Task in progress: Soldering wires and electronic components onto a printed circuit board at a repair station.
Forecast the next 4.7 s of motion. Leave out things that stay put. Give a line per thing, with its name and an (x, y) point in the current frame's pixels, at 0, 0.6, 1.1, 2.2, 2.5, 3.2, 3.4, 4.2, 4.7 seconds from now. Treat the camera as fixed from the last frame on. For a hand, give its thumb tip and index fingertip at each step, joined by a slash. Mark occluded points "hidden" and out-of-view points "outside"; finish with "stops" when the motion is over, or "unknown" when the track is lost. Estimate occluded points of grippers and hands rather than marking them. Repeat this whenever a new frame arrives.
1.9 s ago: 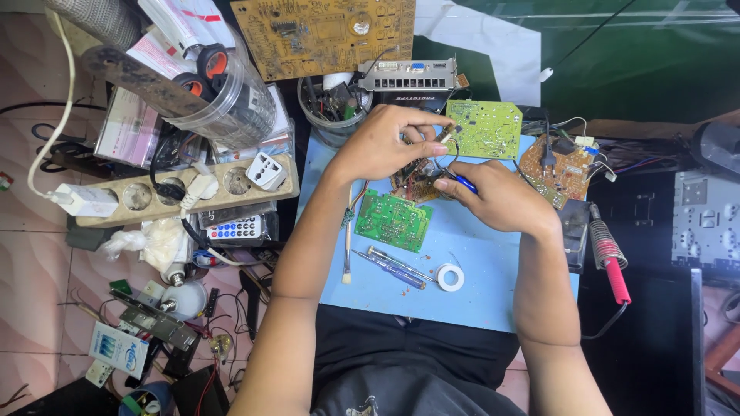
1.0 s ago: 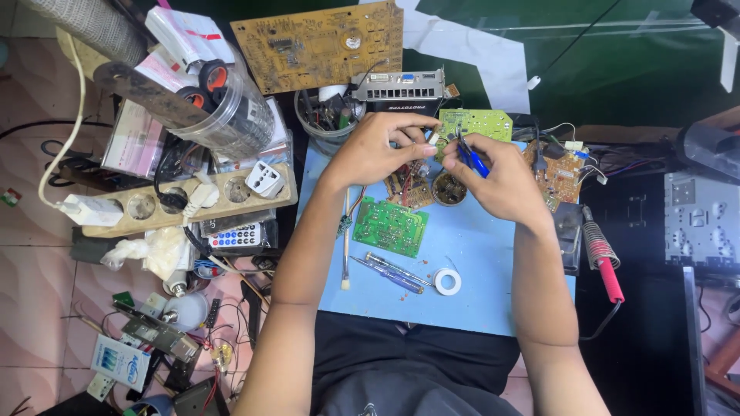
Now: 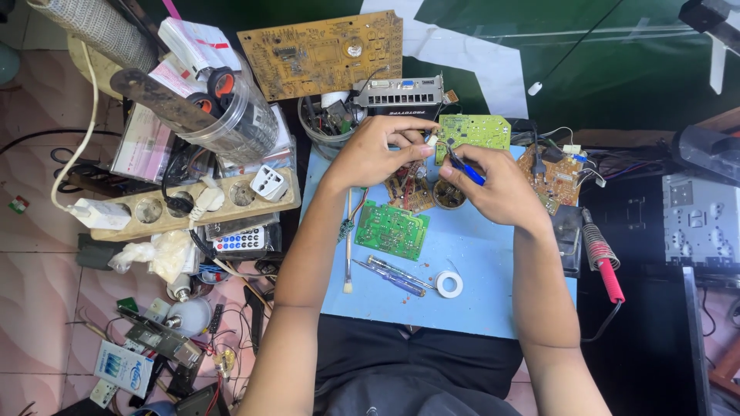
left hand: (432, 149)/(438, 126) (431, 149)/(434, 123) (436, 156)/(440, 130) (423, 189)/(427, 116) (422, 190)/(427, 124) (421, 187)/(430, 129) (425, 185)/(430, 125) (425, 171)/(431, 122) (426, 176)/(429, 115)
right hand: (442, 167)/(443, 175) (444, 164)/(445, 170) (442, 163)/(443, 169) (445, 158)/(443, 158) (441, 160)/(439, 158) (437, 163)/(439, 160) (439, 159)/(439, 157) (447, 159)/(445, 159) (439, 155)/(444, 150)

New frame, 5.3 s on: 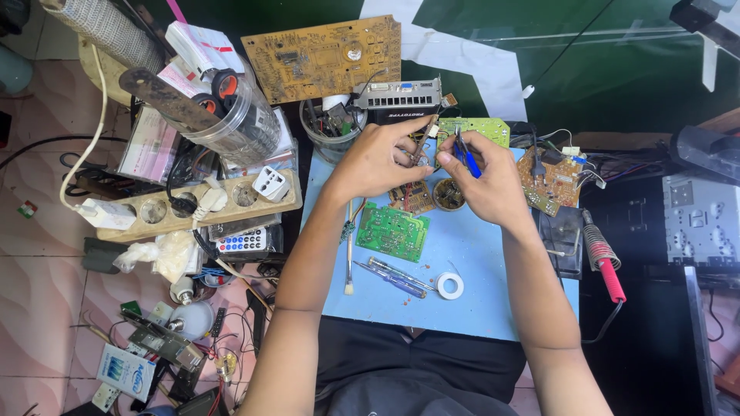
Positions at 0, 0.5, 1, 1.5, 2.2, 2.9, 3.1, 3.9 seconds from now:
blue-handled wire cutters: (465, 155) (467, 160) (469, 150) (475, 146) (474, 148) (478, 143) (476, 144) (485, 139)
small circuit board with grey cable: (423, 143) (419, 143) (425, 149) (420, 145) (425, 143) (435, 144) (432, 146) (443, 128)
left hand: (424, 173)/(430, 117) (418, 170)/(424, 117) (422, 177)/(433, 127) (420, 170)/(426, 117) (426, 166)/(430, 114) (430, 163)/(441, 132) (428, 160)/(440, 132) (424, 142)/(435, 131)
right hand: (442, 157)/(443, 152) (445, 161)/(447, 159) (442, 154)/(449, 144) (445, 148)/(455, 137) (446, 154)/(452, 141) (442, 148)/(461, 133) (439, 151)/(457, 137) (459, 138)/(466, 130)

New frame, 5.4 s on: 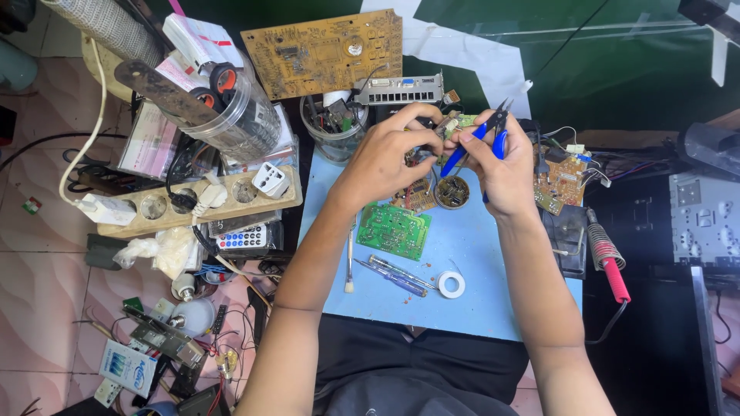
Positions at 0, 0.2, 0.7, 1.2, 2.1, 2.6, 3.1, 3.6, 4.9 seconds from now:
blue-handled wire cutters: (488, 132) (486, 131) (488, 131) (496, 136) (491, 140) (494, 139) (495, 141) (495, 144) (475, 145)
small circuit board with grey cable: (449, 126) (447, 126) (447, 124) (450, 119) (447, 121) (450, 122) (449, 125) (446, 126) (424, 136)
left hand: (432, 160)/(434, 158) (427, 159)/(431, 161) (442, 161)/(439, 156) (446, 150)/(435, 151) (440, 152)/(439, 138) (433, 151)/(443, 147) (436, 152)/(439, 151) (431, 150)/(434, 147) (429, 153)/(418, 118)
right hand: (463, 133)/(473, 121) (461, 133)/(469, 122) (464, 134)/(473, 121) (468, 134)/(481, 124) (468, 134)/(480, 125) (469, 130)/(482, 125) (465, 132)/(478, 126) (465, 133)/(478, 129) (447, 142)/(460, 131)

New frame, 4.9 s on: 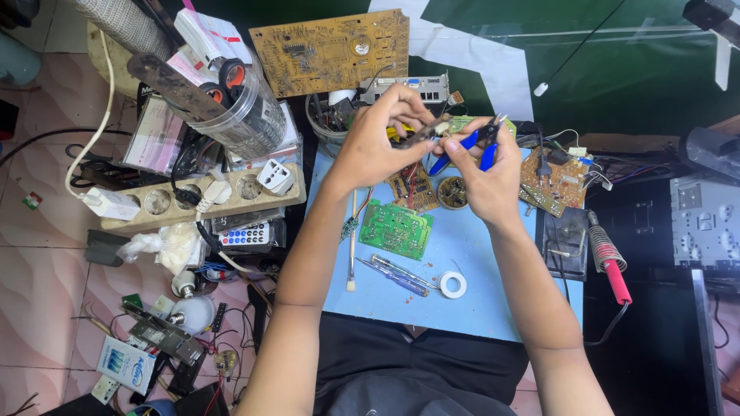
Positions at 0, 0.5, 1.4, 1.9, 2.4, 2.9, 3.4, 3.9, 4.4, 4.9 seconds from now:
blue-handled wire cutters: (480, 142) (448, 162) (499, 131) (465, 158) (512, 136) (498, 144) (489, 153) (476, 155) (518, 147) (517, 176)
small circuit board with grey cable: (430, 132) (415, 153) (419, 125) (409, 119) (405, 157) (408, 163) (417, 170) (426, 154) (397, 163) (423, 180)
left hand: (434, 148)/(425, 113) (420, 161)/(425, 134) (420, 137)/(427, 116) (414, 122)/(418, 103) (411, 165)/(433, 145) (413, 172)/(424, 161) (434, 187)/(443, 167) (427, 149)/(436, 154) (394, 149)/(410, 151) (438, 159)/(454, 145)
right hand: (452, 139)/(466, 128) (418, 180)/(426, 155) (488, 121)/(489, 125) (441, 172)/(436, 173) (475, 126)/(488, 131) (473, 122)/(479, 118) (459, 131)/(465, 134) (448, 142)/(457, 139) (480, 128)/(485, 127) (471, 139)/(482, 152)

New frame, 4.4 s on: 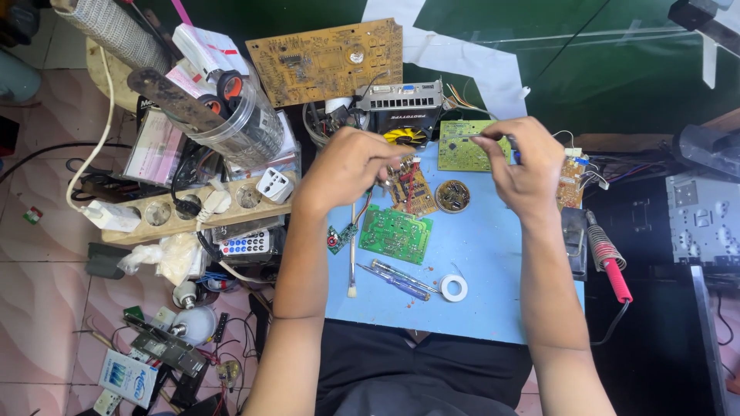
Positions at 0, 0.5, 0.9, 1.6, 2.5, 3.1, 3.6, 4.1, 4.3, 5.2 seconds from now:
blue-handled wire cutters: (515, 150) (514, 179) (473, 197) (444, 177) (438, 167) (474, 153) (470, 154) (482, 146) (481, 146) (474, 150)
small circuit board with grey cable: (395, 169) (421, 185) (395, 214) (417, 211) (400, 188) (401, 186) (408, 184) stops
left hand: (392, 155)/(408, 157) (436, 165)/(451, 150) (424, 129)/(440, 108) (397, 118)/(399, 111) (401, 126)/(409, 119) (410, 147)/(414, 147) (420, 153)/(426, 153) (423, 152)/(426, 143) (422, 145)/(428, 145) (415, 160)/(421, 159)
right hand: (476, 133)/(481, 132) (468, 144)/(479, 156) (426, 174)/(436, 182) (412, 180)/(419, 170) (422, 169)/(412, 159) (444, 154)/(447, 144) (431, 163)/(438, 150) (453, 140)/(451, 144) (453, 139)/(449, 142) (439, 149)/(440, 143)

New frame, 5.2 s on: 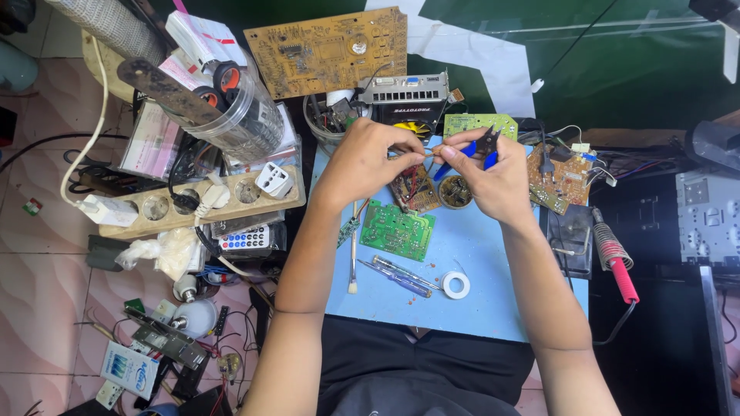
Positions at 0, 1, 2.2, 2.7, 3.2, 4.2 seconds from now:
blue-handled wire cutters: (480, 148) (486, 146) (498, 143) (475, 158) (486, 160) (500, 149)
left hand: (419, 158)/(425, 157) (430, 153)/(436, 143) (442, 151)/(444, 133) (440, 146)/(442, 128) (439, 152)/(443, 135) (443, 155)/(448, 153)
right hand: (443, 147)/(445, 140) (447, 145)/(458, 140) (458, 143)/(465, 117) (472, 144)/(451, 139) (461, 159)/(460, 152) (467, 145)/(471, 142)

